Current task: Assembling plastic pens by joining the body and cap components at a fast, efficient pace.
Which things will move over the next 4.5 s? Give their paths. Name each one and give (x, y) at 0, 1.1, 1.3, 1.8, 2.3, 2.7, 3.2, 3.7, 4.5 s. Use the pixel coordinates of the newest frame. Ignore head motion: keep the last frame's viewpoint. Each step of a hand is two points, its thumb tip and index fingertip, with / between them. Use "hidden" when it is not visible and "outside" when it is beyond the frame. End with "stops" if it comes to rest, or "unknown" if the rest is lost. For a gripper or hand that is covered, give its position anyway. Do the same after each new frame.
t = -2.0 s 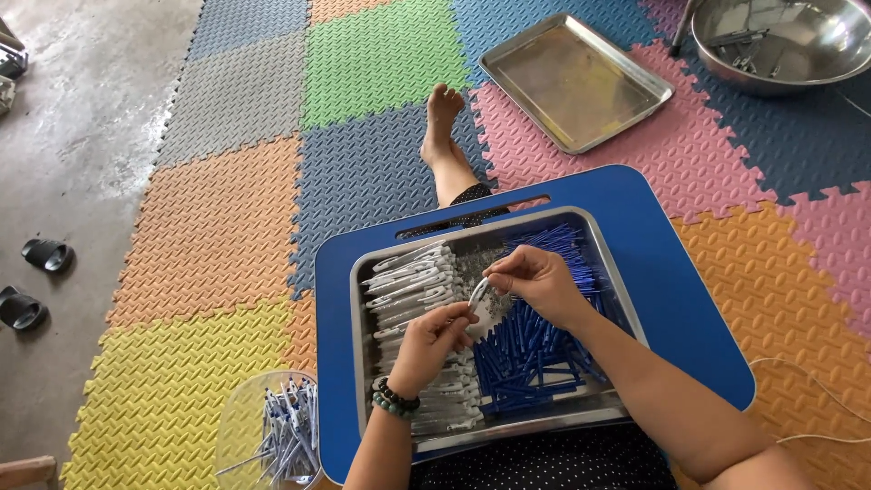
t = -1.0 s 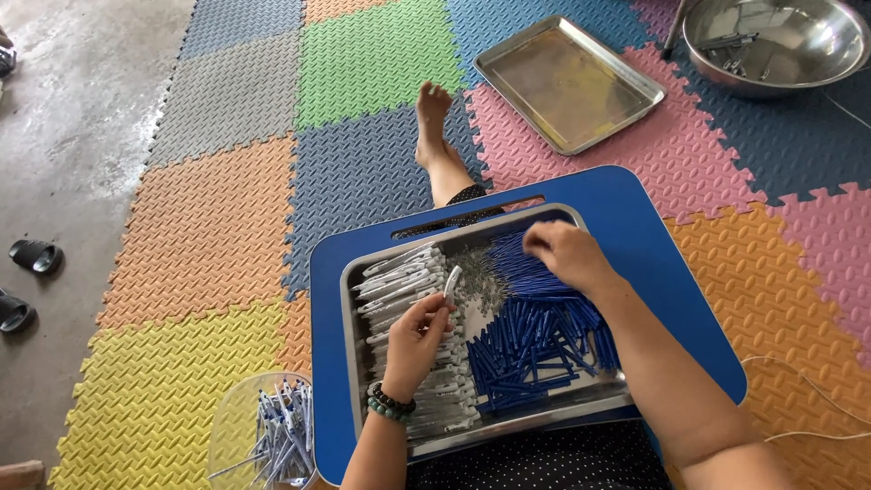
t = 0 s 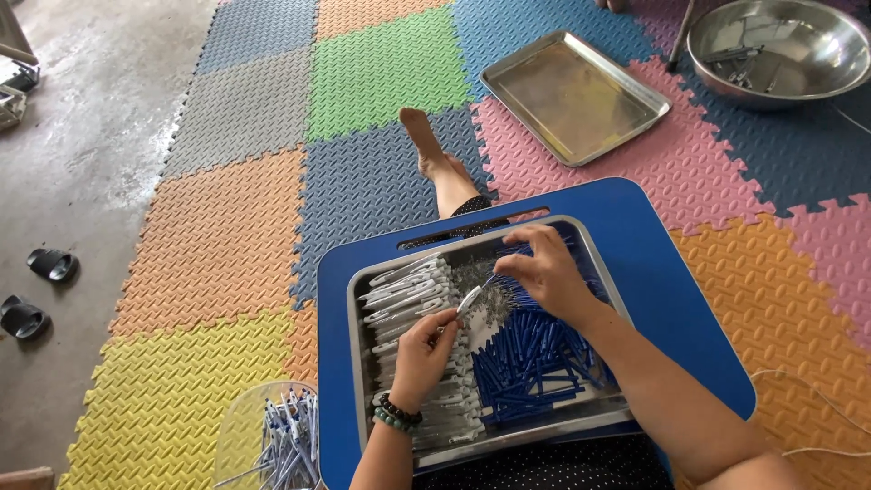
white pen barrel: (465, 302) (435, 298) (442, 293) (454, 296) (465, 299) (467, 301) (470, 299) (472, 301) (474, 306)
left hand: (453, 324)/(459, 309) (437, 318)/(439, 303) (439, 315)/(440, 301) (442, 317)/(448, 303) (448, 318)/(456, 305) (451, 319)/(455, 307) (450, 318)/(456, 309) (456, 319)/(458, 312) (457, 323)/(464, 318)
right hand: (502, 265)/(493, 264) (551, 314)/(556, 306) (515, 288)/(520, 281) (495, 273)/(488, 271) (498, 273)/(499, 260) (498, 277)/(497, 268) (493, 287)/(491, 279) (491, 291)/(486, 285) (493, 291)/(488, 287)

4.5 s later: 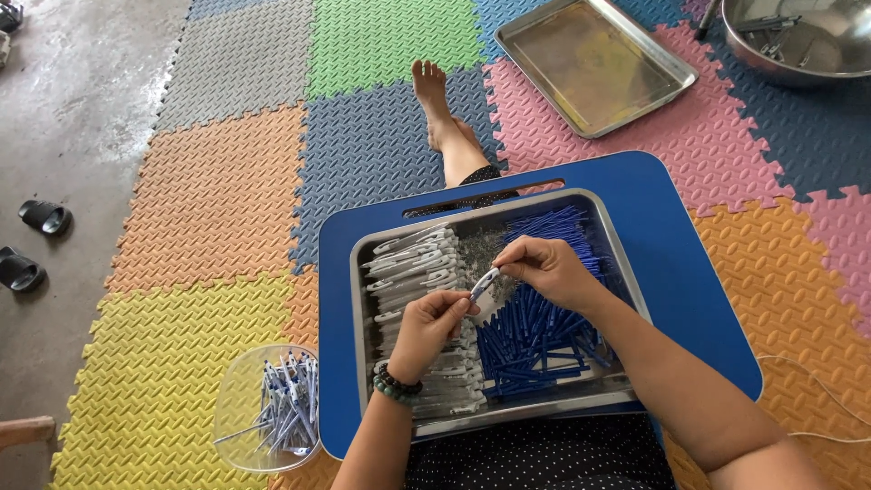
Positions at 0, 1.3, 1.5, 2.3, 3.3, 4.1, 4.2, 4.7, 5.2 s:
white pen barrel: (482, 284) (306, 315) (272, 392) hidden hidden hidden hidden hidden hidden
white pen barrel: hidden hidden hidden hidden (422, 261) (460, 271) (486, 266) (478, 270) (497, 279)
left hand: (463, 301)/(471, 297) (306, 340)/(300, 326) (283, 396)/(268, 388) (410, 314)/(409, 303) (428, 270)/(421, 250) (472, 289)/(458, 281) (489, 299)/(478, 281) (485, 297)/(481, 299) (496, 301)/(489, 290)
right hand: (502, 270)/(497, 266) (484, 291)/(484, 282) (475, 305)/(478, 288) (502, 264)/(494, 259) (502, 268)/(501, 260) (503, 275)/(499, 267) (499, 281)/(494, 272) (494, 296)/(491, 289) (521, 244)/(522, 236)

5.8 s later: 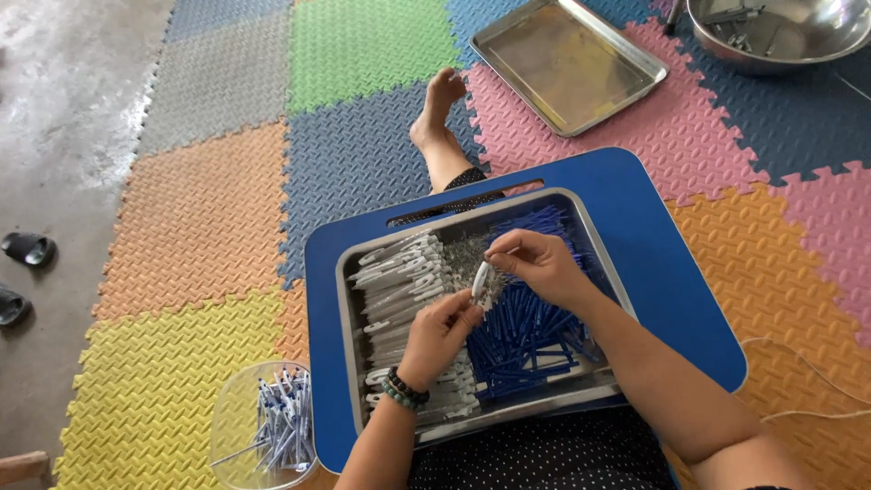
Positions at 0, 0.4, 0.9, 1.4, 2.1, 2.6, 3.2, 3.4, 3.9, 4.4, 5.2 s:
white pen barrel: (479, 284) (445, 270) (460, 274) (471, 284) (438, 274) (453, 272) (456, 277) (464, 280) stops
left hand: (475, 308)/(474, 289) (460, 299)/(449, 276) (448, 294)/(452, 283) (456, 300)/(460, 289) (436, 291)/(443, 280) (445, 293)/(448, 283) (447, 296)/(451, 284) (450, 296)/(455, 286) (454, 300)/(457, 290) stops
right hand: (493, 262)/(491, 256) (541, 278)/(541, 267) (518, 253)/(510, 248) (516, 243)/(506, 244) (510, 316)/(510, 307) (503, 281)/(502, 278) (503, 260)/(496, 257) (498, 250)/(496, 237) (505, 250)/(503, 239) (492, 259)/(494, 252) (486, 266)/(492, 270)

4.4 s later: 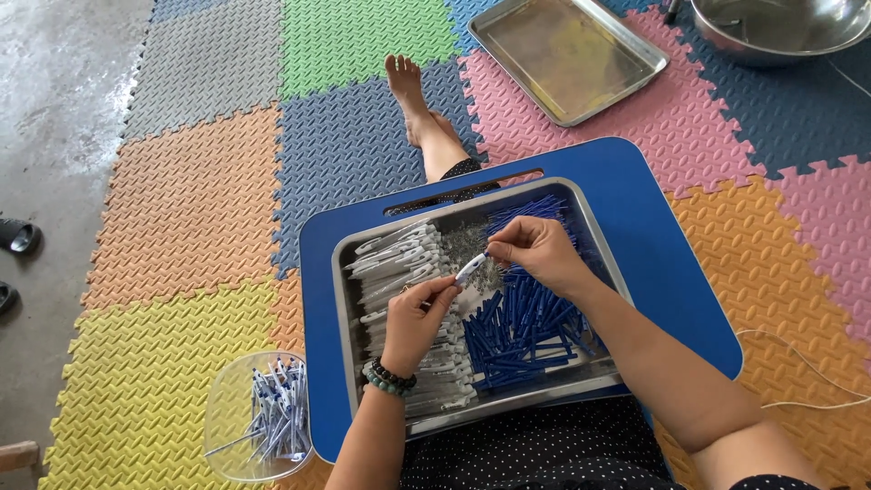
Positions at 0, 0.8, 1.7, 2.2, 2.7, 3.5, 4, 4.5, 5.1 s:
white pen barrel: (470, 269) (468, 270) (469, 279) (469, 275) (269, 363) hidden hidden hidden hidden
white pen barrel: hidden hidden hidden hidden hidden hidden (449, 267) (455, 271) (430, 264)
left hand: (453, 289)/(455, 278) (455, 289)/(455, 280) (458, 296)/(458, 290) (454, 293)/(455, 284) (268, 384)/(265, 373) (383, 272)/(386, 262) (435, 284)/(442, 269) (440, 288)/(448, 275) (426, 282)/(432, 266)
right hand: (491, 248)/(492, 241) (484, 255)/(490, 259) (479, 250)/(495, 274) (484, 237)/(499, 280) (478, 298)/(480, 296) (486, 264)/(480, 252) (479, 252)/(483, 242) (480, 255)/(484, 246) (511, 241)/(509, 238)

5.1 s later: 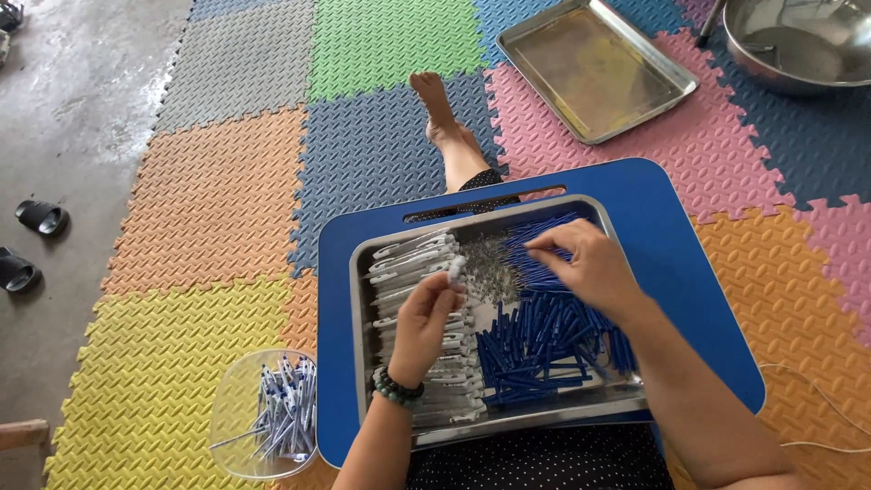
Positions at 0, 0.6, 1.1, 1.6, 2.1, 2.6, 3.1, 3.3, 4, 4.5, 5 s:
white pen barrel: (453, 274) (464, 275) (467, 275) (481, 281) (441, 269) (455, 272) (471, 280) (474, 283) (482, 285) stops
thin blue ink refill: hidden (528, 243) (511, 257) (504, 267) hidden hidden hidden hidden hidden hidden hidden
left hand: (448, 291)/(455, 275) (452, 290)/(457, 275) (453, 291)/(461, 275) (462, 293)/(471, 280) (437, 289)/(445, 272) (449, 289)/(453, 275) (458, 297)/(464, 282) (459, 297)/(466, 283) (465, 302)/(470, 289) (468, 305)/(471, 294) (467, 305)/(473, 296)
right hand: (535, 255)/(533, 253) (548, 247)/(546, 244) (541, 257)/(533, 253) (531, 262)/(508, 260) (526, 338)/(527, 333) (516, 319)/(522, 311) (499, 279)/(497, 262) (503, 277)/(498, 268) (510, 265)/(502, 258) (505, 272)/(498, 270) (505, 272)/(496, 267)

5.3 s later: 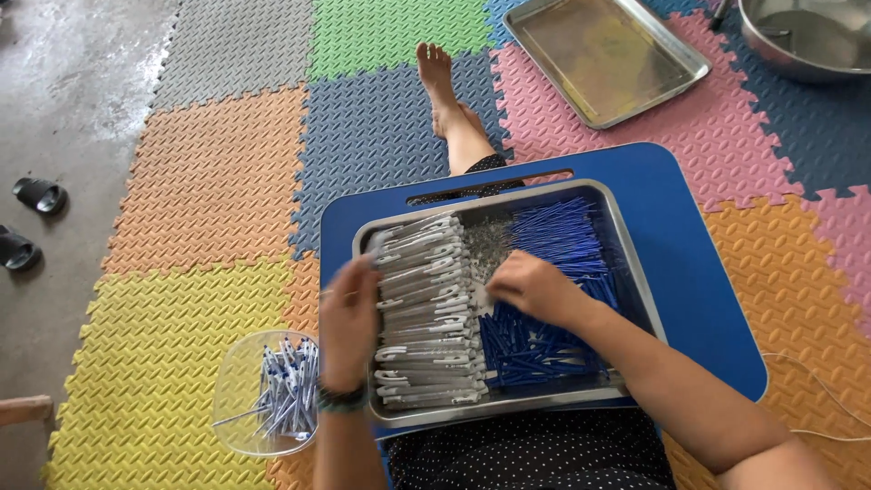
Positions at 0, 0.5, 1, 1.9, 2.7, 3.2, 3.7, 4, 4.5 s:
white pen barrel: hidden hidden hidden (493, 272) (496, 270) (466, 253) (452, 251) (466, 260) (470, 263)
left hand: (375, 274)/(376, 256) (310, 315)/(301, 299) (421, 263)/(422, 251) (481, 283)/(485, 270) (485, 283)/(492, 270) (462, 273)/(463, 251) (449, 268)/(450, 252) (461, 274)/(463, 257) (459, 273)/(468, 250)
right hand: (490, 296)/(494, 294) (489, 307)/(490, 300) (513, 275)/(506, 265) (513, 270)/(512, 259) (513, 266)/(508, 257) (553, 243)/(549, 235) (557, 250)/(563, 248) (542, 243)/(535, 234) (531, 245)/(523, 241)

